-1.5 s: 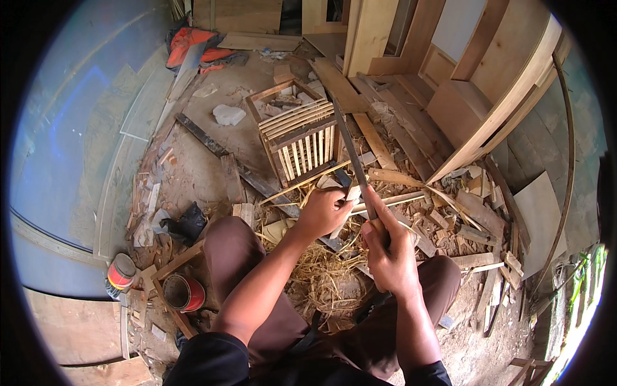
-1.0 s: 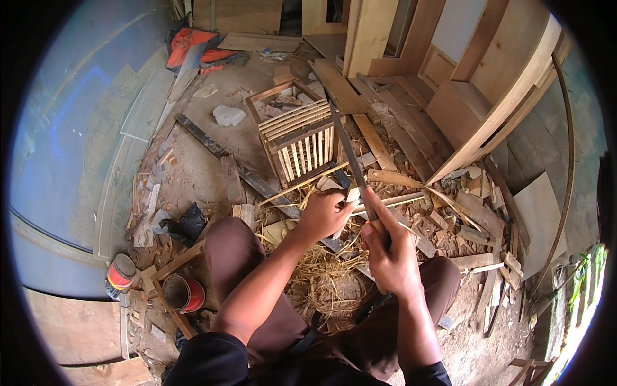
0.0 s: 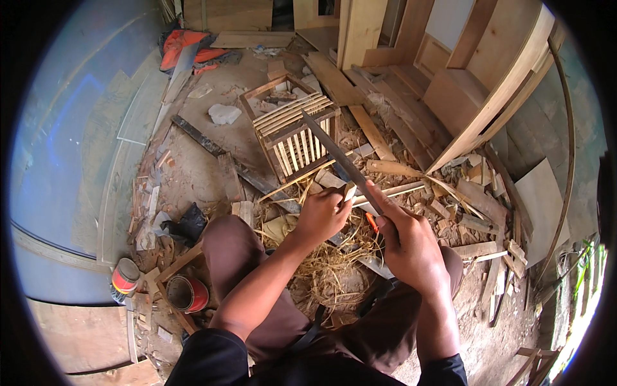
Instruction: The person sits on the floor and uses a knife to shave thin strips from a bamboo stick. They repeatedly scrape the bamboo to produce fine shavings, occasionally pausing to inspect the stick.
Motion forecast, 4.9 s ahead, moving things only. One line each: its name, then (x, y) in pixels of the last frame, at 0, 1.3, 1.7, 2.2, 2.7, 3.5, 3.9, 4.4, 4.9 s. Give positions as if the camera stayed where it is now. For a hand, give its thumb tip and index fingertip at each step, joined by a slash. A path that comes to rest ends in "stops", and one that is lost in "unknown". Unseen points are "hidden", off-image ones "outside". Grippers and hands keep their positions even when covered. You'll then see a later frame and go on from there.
bamboo stick: (346, 198) (346, 199) (349, 196) (349, 197) (350, 196) (350, 199) (348, 204) (349, 200) (356, 209)
left hand: (349, 203)/(342, 201) (351, 202)/(345, 200) (352, 203)/(343, 208) (349, 204)/(343, 204) (353, 202)/(346, 205) (354, 204)/(345, 206) (351, 208)/(343, 210) (352, 202)/(348, 203) (343, 186)/(329, 182)

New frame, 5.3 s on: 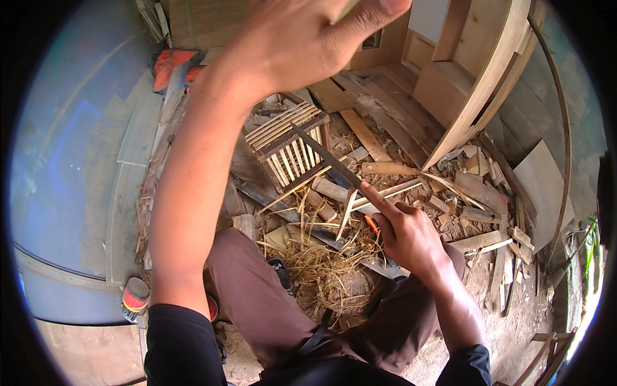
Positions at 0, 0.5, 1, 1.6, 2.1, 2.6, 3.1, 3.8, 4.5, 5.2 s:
long knife with wooden handle: (344, 172) (343, 173) (341, 177) (333, 179) (331, 196) (339, 195) (348, 200) (351, 208) (344, 201) (338, 182)
bamboo stick: (346, 212) (343, 213) (338, 215) (337, 213) (339, 209) (348, 209) (356, 207) (347, 211) (344, 200) (341, 179)
left hand: (420, 49)/outside (374, 103)/(379, 39) (371, 123)/(378, 80) (363, 127)/(364, 88) (343, 131)/(340, 98) (331, 24)/outside (358, 155)/(356, 132) (322, 205)/(309, 198) (307, 195)/(299, 191) (302, 182)/(287, 177)
right hand: (381, 218)/(368, 183) (381, 226)/(368, 187) (378, 227)/(364, 190) (369, 223)/(363, 182) (355, 230)/(368, 218) (363, 234)/(375, 226) (375, 230)/(386, 221) (375, 222)/(396, 209) (372, 214)/(397, 207) (368, 201)/(397, 194)

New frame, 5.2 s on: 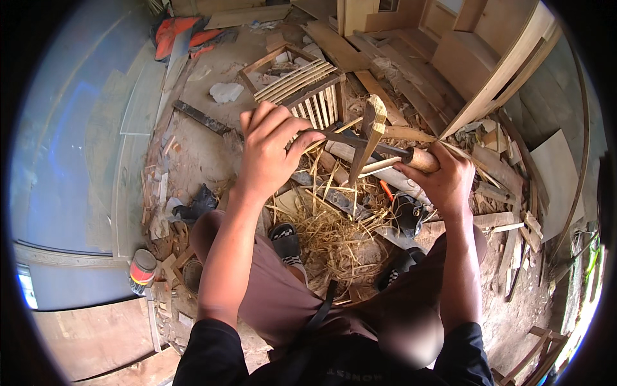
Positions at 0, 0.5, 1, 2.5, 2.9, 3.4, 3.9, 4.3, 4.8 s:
long knife with wooden handle: (364, 144) (356, 171) (358, 178) (365, 171) (358, 176) (357, 177) (350, 175) (358, 188) (358, 172)
bamboo stick: (367, 141) (360, 169) (363, 177) (375, 159) (362, 169) (361, 170) (346, 167) (354, 168) (361, 173)
left hand: (325, 142)/(308, 136) (326, 166)/(316, 160) (334, 172)/(320, 167) (331, 164)/(321, 164) (330, 169)/(322, 165) (333, 170)/(327, 161) (348, 145)/(349, 131) (363, 158)/(366, 145) (256, 117)/(271, 100)
right hand: (395, 168)/(427, 164) (385, 186)/(408, 183) (384, 191)/(405, 188) (399, 189)/(424, 176) (382, 191)/(405, 185) (379, 193)/(400, 189) (366, 201)/(381, 194) (364, 215)/(375, 206) (371, 217)/(375, 190)

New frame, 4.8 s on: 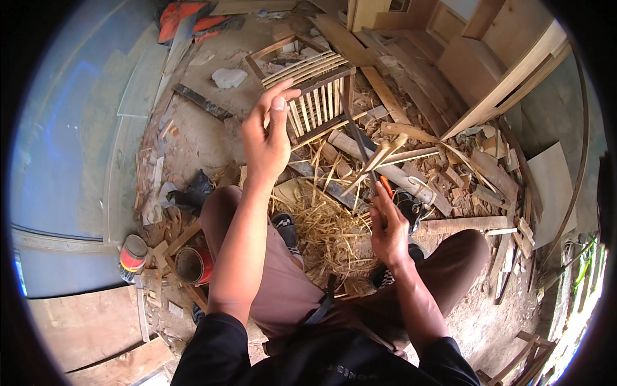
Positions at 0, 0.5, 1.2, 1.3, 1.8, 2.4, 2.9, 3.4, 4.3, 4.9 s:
long knife with wooden handle: (367, 164) (351, 169) (357, 162) (369, 152) (348, 164) (351, 167) (357, 177) (384, 140) (351, 189) (351, 188)
bamboo stick: (370, 166) (360, 172) (367, 164) (388, 157) (351, 167) (355, 172) (367, 182) (420, 174) (358, 183) (374, 192)
split-off bamboo strip: hidden hidden hidden hidden (349, 150) (354, 153) (370, 166) (368, 166) (365, 166) (379, 168)
left hand: (279, 97)/(292, 83) (258, 95)/(276, 82) (254, 87)/(276, 80) (249, 88)/(272, 80) (253, 88)/(275, 81) (255, 86)/(277, 82) (254, 86)/(274, 82) (250, 87)/(271, 83) (254, 85)/(275, 82) (258, 86)/(278, 82)
right hand: (377, 210)/(384, 184) (361, 216)/(365, 191) (367, 213)/(373, 186) (375, 211)/(383, 181) (358, 209)/(360, 184) (358, 211)/(363, 187) (362, 216)/(366, 195) (376, 204)/(387, 179) (358, 213)/(359, 216) (361, 212)/(362, 212)

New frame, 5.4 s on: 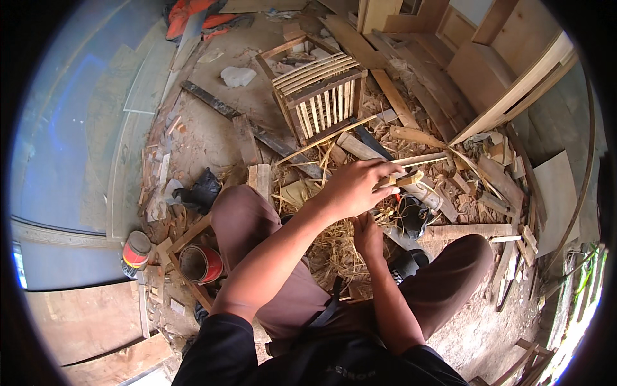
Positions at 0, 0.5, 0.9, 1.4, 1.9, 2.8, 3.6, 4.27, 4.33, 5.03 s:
long knife with wooden handle: (362, 218) (364, 211) (356, 202) (357, 207) (356, 223) (381, 214) (367, 205) (339, 218) (339, 218) (392, 190)
bamboo stick: (381, 183) (369, 175) (347, 167) (343, 162) (331, 163) (333, 166) (339, 184) (337, 193) (340, 193) (345, 174)
split-off bamboo strip: (405, 180) (391, 171) (415, 184) (414, 212) stops
left hand: (394, 192)/(397, 169) (378, 172)/(382, 163) (356, 154)/(366, 140) (353, 142)/(348, 132) (327, 127)/(325, 122) (324, 133)/(324, 137) (298, 132)/(313, 165) (279, 155)/(292, 181) (282, 158)/(295, 180) (312, 144)/(314, 145)
right hand: (357, 218)/(362, 218) (362, 223)/(364, 218) (360, 232)/(362, 233) (358, 237)/(361, 234) (359, 255)/(365, 251) (378, 254)/(378, 253) (370, 235)/(365, 245) (349, 239)/(344, 246) (349, 238)/(345, 246) (391, 218)/(373, 226)

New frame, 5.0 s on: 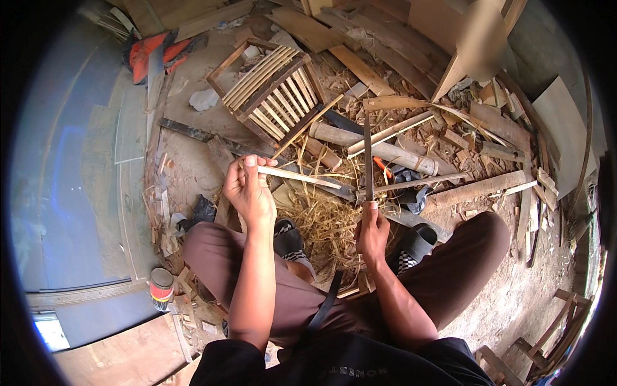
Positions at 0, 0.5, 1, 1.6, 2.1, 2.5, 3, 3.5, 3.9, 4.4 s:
long knife with wooden handle: (369, 172) (327, 205) (324, 198) (326, 198) (319, 183) (322, 185) (322, 198) (330, 200) (342, 201) (346, 207)
bamboo stick: (294, 177) (298, 189) (295, 184) (291, 184) (301, 184) (304, 184) (299, 188) (302, 186) stops
left hand: (249, 159)/(254, 158) (234, 169)/(261, 189) (236, 158)/(262, 190) (228, 165)/(259, 191) (260, 164)/(286, 191) (260, 163)/(287, 190) (247, 169)/(276, 194) stops
right hand: (374, 202)/(359, 214) (331, 229)/(337, 233) (334, 223)/(333, 238) (335, 218)/(338, 234) (330, 222)/(335, 232) (332, 220)/(338, 234) (327, 221)/(333, 232) (333, 216)/(338, 228) (341, 213)/(346, 224) (345, 219)/(348, 228)

